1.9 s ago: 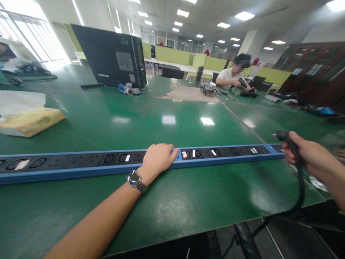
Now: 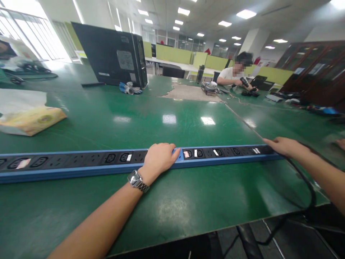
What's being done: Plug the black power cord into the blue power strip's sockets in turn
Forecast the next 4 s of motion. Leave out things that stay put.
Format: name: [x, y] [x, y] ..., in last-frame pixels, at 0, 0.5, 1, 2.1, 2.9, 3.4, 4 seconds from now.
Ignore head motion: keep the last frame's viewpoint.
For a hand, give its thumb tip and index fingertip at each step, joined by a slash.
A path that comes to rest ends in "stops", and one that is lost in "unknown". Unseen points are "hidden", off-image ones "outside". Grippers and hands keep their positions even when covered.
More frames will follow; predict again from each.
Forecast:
black power cord with plug: [280, 150] [268, 149] [266, 149] hidden [247, 151] [241, 150] [241, 151]
right hand: [263, 140]/[274, 148] [252, 142]/[257, 146] [252, 138]/[258, 145] unknown

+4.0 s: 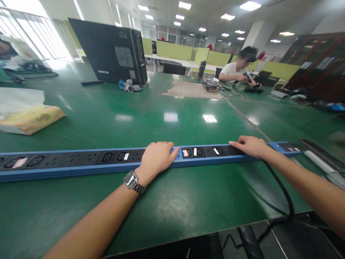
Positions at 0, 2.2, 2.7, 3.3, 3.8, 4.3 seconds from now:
black power cord with plug: [244, 149] hidden [214, 152] [213, 151] [209, 151] [208, 151]

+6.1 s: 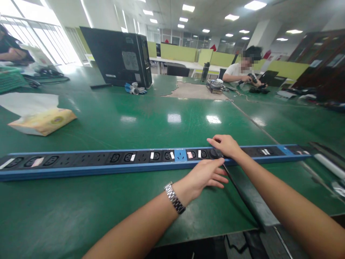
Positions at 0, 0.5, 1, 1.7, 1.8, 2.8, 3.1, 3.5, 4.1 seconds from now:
black power cord with plug: [214, 153] [214, 151] [213, 153] [213, 153] [213, 153] [214, 152] [214, 153] [213, 154] [238, 138]
left hand: [225, 160]/[228, 168] [221, 156]/[227, 158] [211, 159]/[207, 146] [214, 164]/[206, 147] stops
right hand: [208, 139]/[213, 145] [211, 136]/[213, 149] [215, 137]/[217, 144] [211, 146]/[211, 151] [210, 148]/[210, 150] [213, 148]/[211, 149] [214, 149]/[211, 148] [213, 148]/[212, 149] [234, 137]/[232, 134]

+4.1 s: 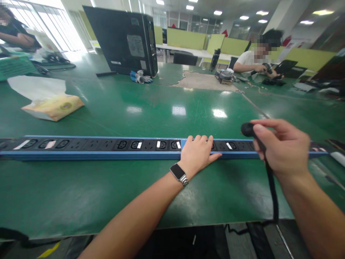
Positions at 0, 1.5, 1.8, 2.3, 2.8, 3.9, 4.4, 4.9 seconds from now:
black power cord with plug: [249, 129] [182, 142] [182, 143] [184, 141] [186, 144] stops
left hand: [220, 155]/[211, 138] [185, 143]/[183, 142] [185, 144]/[185, 143] [187, 140]/[186, 140] [191, 140]/[189, 140] [190, 141]/[187, 141] [190, 143]/[189, 143] [191, 138]/[191, 140]
right hand: [245, 128]/[242, 125] [258, 156]/[253, 164] [226, 173]/[230, 184] stops

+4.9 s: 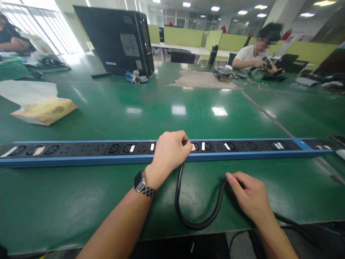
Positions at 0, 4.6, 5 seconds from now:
left hand: [188, 139]/[188, 141] [185, 139]/[183, 143] [183, 133]/[179, 140]

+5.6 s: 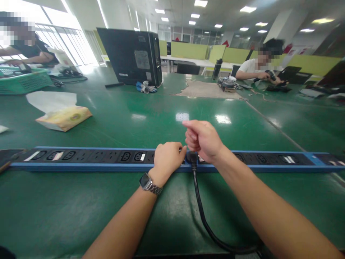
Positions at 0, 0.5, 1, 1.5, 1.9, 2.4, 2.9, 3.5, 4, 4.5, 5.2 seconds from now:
black power cord with plug: [192, 156] [193, 157] [217, 140] [232, 155] [230, 156] [229, 158] [227, 156] [226, 157] [229, 157] [229, 159] [229, 156]
right hand: [182, 123]/[194, 138] [188, 159]/[203, 174] [222, 137]/[225, 156] [236, 151]/[244, 168] [233, 152]/[242, 169] [233, 147]/[241, 158] [212, 143]/[218, 154] [213, 143]/[220, 154] [235, 140]/[229, 145] [226, 169]/[227, 153] [224, 153]/[226, 150]

